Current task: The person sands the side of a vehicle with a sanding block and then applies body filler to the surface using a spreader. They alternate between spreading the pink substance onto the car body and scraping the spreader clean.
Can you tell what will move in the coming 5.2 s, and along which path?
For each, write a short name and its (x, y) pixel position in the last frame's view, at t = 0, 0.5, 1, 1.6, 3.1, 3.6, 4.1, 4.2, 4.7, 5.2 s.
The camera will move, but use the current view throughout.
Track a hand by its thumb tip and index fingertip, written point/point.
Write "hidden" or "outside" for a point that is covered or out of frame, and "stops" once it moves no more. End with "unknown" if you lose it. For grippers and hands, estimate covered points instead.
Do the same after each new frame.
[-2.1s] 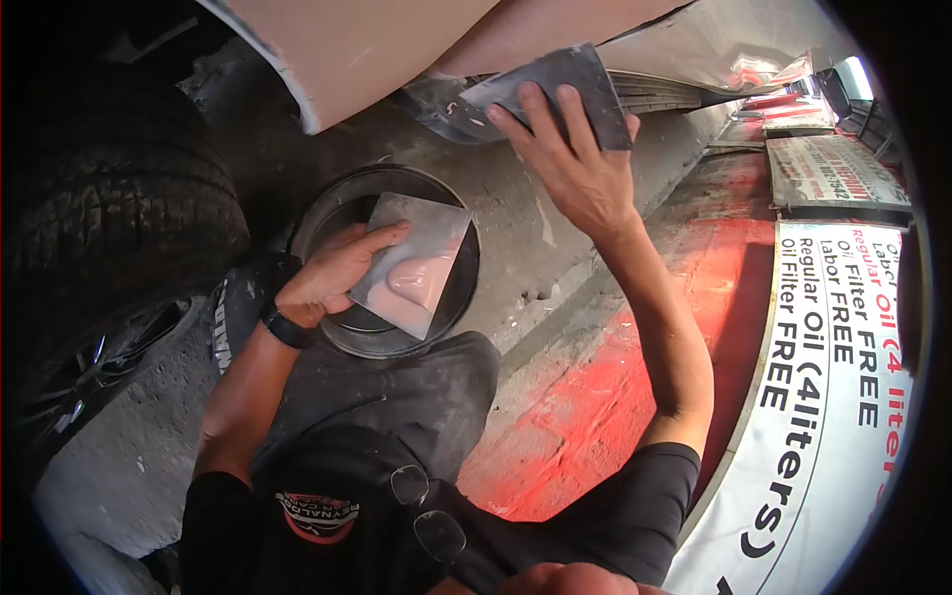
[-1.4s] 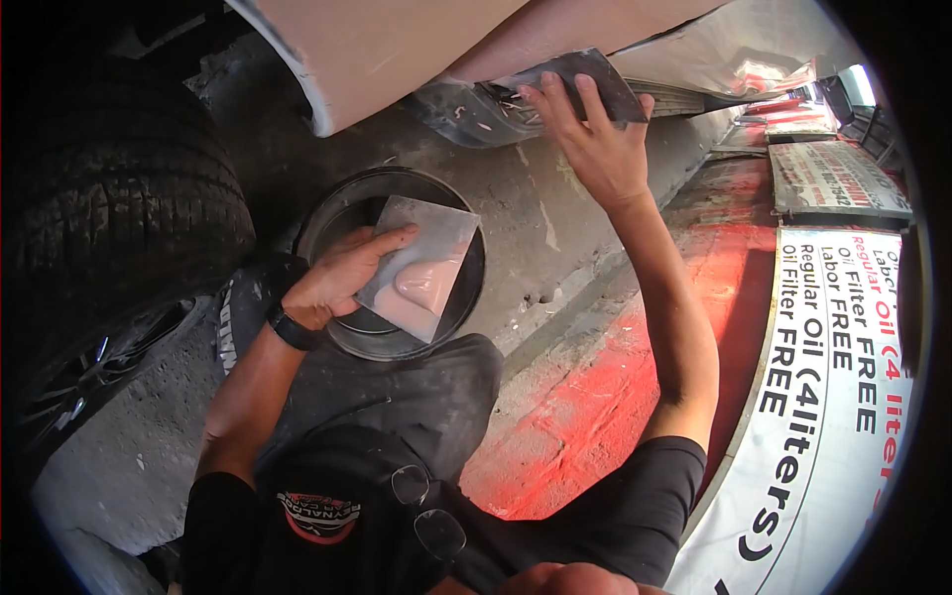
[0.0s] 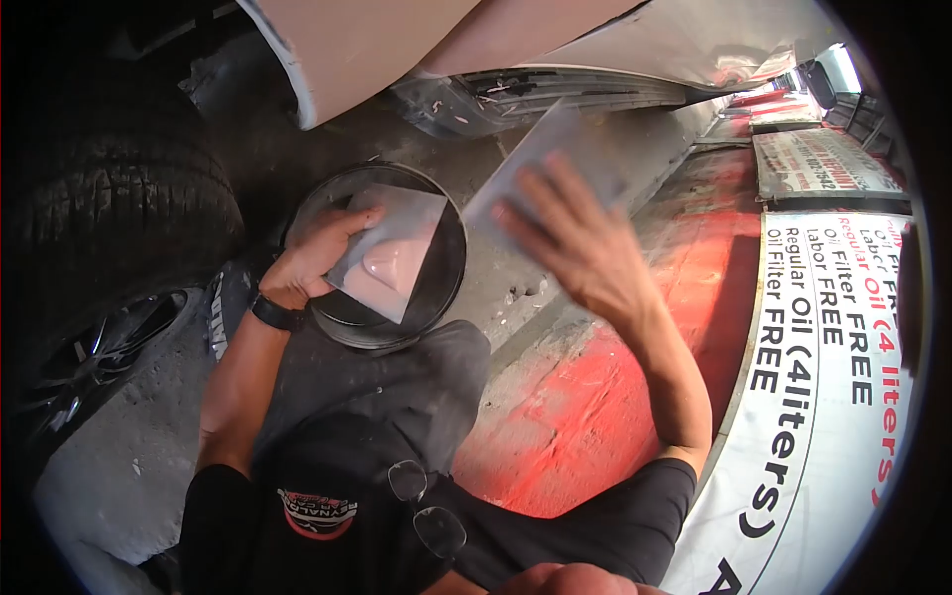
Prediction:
metal spreader blade: (544, 181) (585, 46) (584, 38) (578, 42) (592, 58) (578, 49) (568, 42) (572, 45) (558, 228) (534, 301)
right hand: (543, 244)/(500, 214) (572, 109)/(523, 62) (565, 92)/(521, 52) (551, 102)/(513, 59) (572, 99)/(539, 63) (562, 83)/(522, 56) (549, 88)/(507, 57) (554, 82)/(515, 53) (541, 257)/(547, 224) (547, 315)/(545, 300)

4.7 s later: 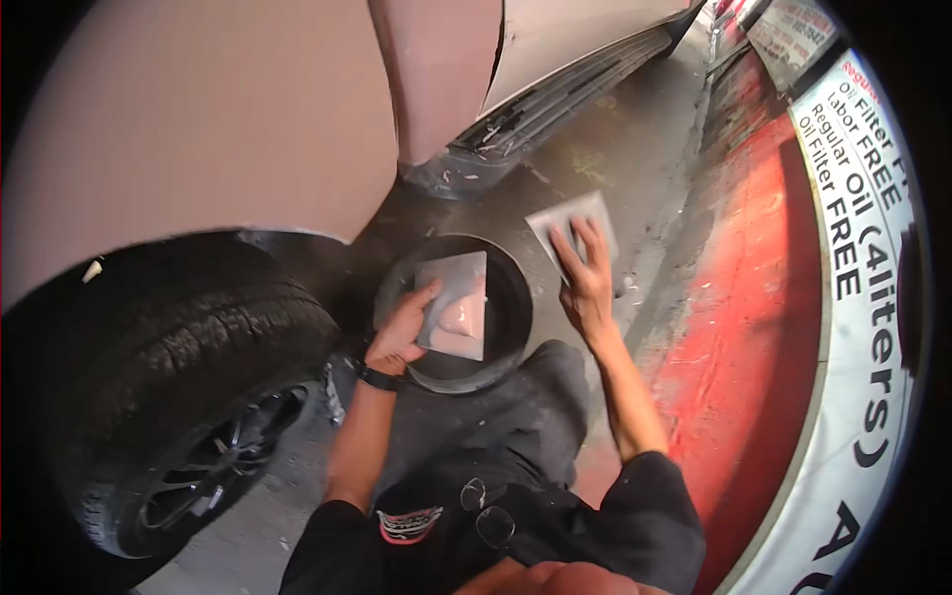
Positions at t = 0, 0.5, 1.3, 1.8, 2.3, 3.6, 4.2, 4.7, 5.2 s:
metal spreader blade: (574, 234) (596, 303) (547, 313) (561, 173) (474, 33) (495, 10) (478, 23) (571, 49) (522, 273)
metal plate with pink body filler: (451, 305) (452, 308) (462, 323) (454, 299) (458, 302) (457, 300) (457, 299) (454, 297) (475, 290)
left hand: (438, 280)/(458, 283) (442, 282)/(464, 285) (458, 272)/(482, 278) (433, 270)/(457, 275) (435, 270)/(460, 274) (437, 271)/(461, 272) (437, 270)/(462, 273) (433, 268)/(460, 268) (451, 263)/(480, 291)
right hand: (574, 264)/(560, 236) (611, 312)/(609, 297) (569, 357)/(512, 355) (575, 238)/(513, 216) (511, 111)/(436, 103) (519, 72)/(462, 65) (499, 95)/(434, 91) (585, 97)/(528, 79) (547, 312)/(497, 292)

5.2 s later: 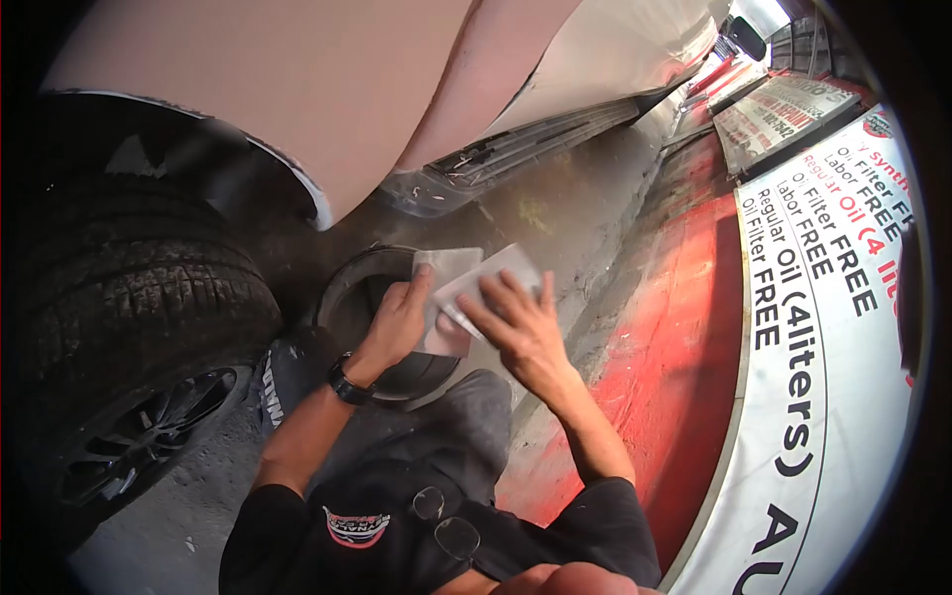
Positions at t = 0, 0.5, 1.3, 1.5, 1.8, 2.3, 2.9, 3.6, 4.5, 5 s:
metal spreader blade: (488, 289) (517, 277) (503, 311) (519, 305) (577, 81) (535, 14) (581, 40) (551, 38) (550, 35) (576, 49)
metal plate with pink body filler: (440, 297) (428, 281) (427, 321) (422, 298) (437, 326) (431, 317) stops
left hand: (426, 268)/(441, 300) (392, 255)/(427, 254) (439, 270)/(453, 294) (414, 256)/(434, 271) (427, 295)/(443, 305) stops
right hand: (502, 326)/(463, 301) (541, 350)/(535, 307) (518, 362)/(478, 343) (524, 350)/(489, 337) (593, 147)/(521, 97) (537, 86)/(477, 46) (571, 105)/(541, 62) (550, 115)/(498, 70) (550, 109)/(498, 63) (562, 117)/(529, 74)

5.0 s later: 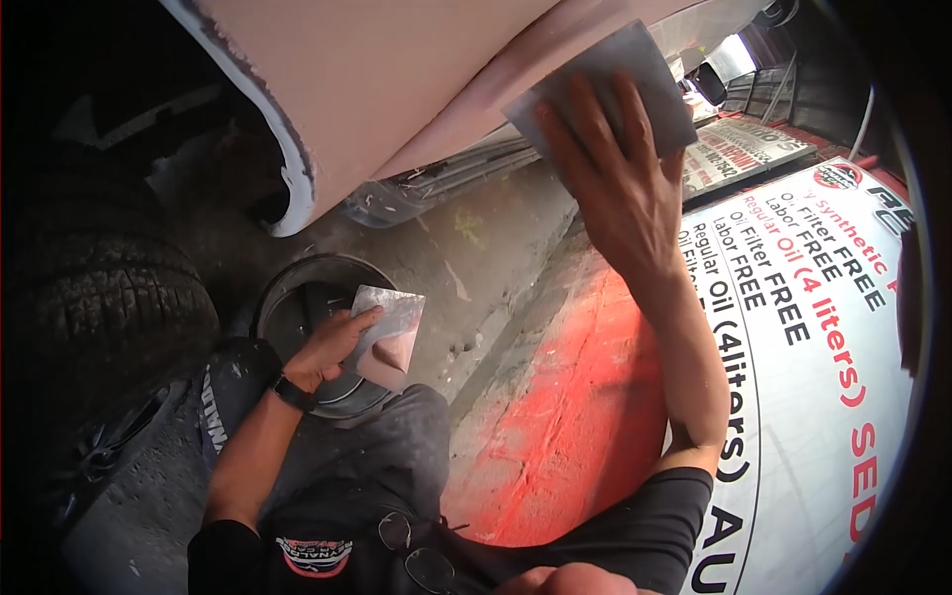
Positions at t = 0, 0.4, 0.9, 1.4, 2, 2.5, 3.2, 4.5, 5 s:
metal spreader blade: (601, 101) (578, 73) (579, 74) (598, 84) (604, 179) (649, 117) (656, 42) (698, 27) (724, 22)
right hand: (568, 161)/(550, 114) (570, 138)/(517, 87) (545, 142)/(518, 90) (588, 146)/(546, 102) (570, 223)/(571, 179) (602, 176)/(603, 130) (637, 99)/(609, 41) (677, 84)/(655, 23) (708, 52)/(692, 12)

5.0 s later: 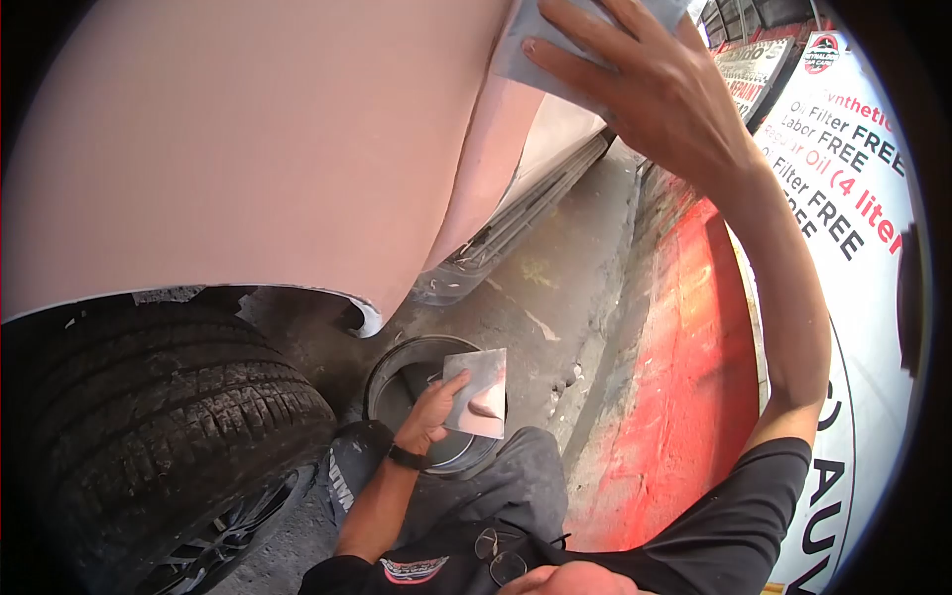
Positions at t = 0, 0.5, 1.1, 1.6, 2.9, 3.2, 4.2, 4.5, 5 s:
metal spreader blade: (583, 37) (607, 24) (578, 20) (573, 35) (621, 300) (581, 394) (599, 356) (564, 359) (647, 79)
metal plate with pink body filler: (474, 393) (474, 392) (475, 393) (475, 393) (466, 391) (460, 388) (490, 363) (488, 379) (478, 387)
left hand: (467, 372)/(482, 374) (465, 372)/(480, 374) (467, 373)/(481, 375) (469, 373)/(482, 374) (456, 372)/(469, 375) (453, 369)/(468, 372) (475, 330)/(496, 337) (483, 333)/(505, 342) (465, 365)/(482, 371)
right hand: (587, 75)/(555, 50) (594, 49)/(574, 27) (599, 24)/outside (593, 44)/(582, 31) (628, 324)/(624, 295) (590, 401)/(587, 393) (600, 397)/(582, 382) (582, 408)/(553, 396) (659, 132)/(605, 98)

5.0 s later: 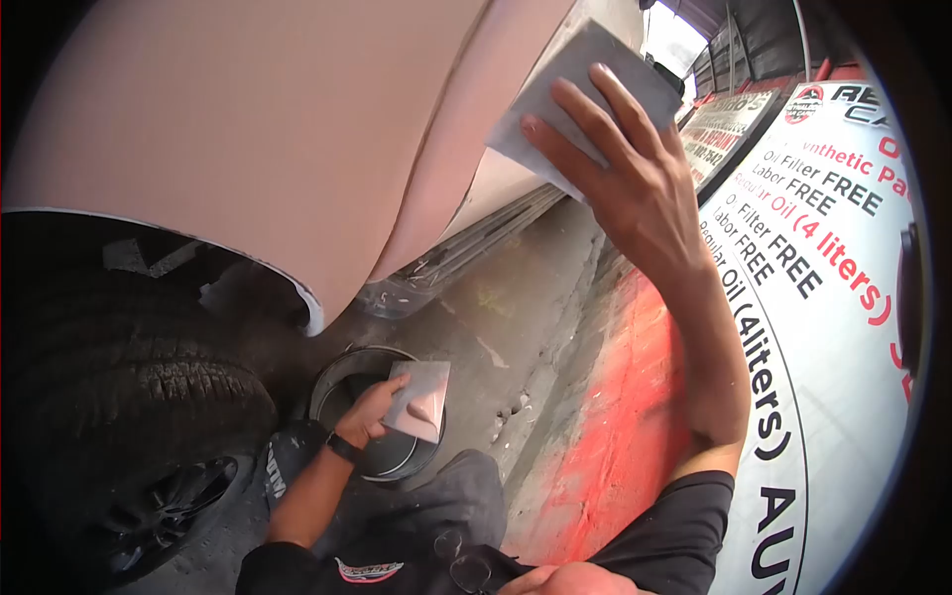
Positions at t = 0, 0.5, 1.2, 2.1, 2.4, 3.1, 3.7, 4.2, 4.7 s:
metal spreader blade: (583, 110) (526, 24) (537, 7) (562, 6) outside outside outside hidden hidden
right hand: (591, 159)/(540, 126) (530, 54)/(493, 30) (548, 33)/(514, 17) (584, 15)/(566, 4) outside outside outside outside outside

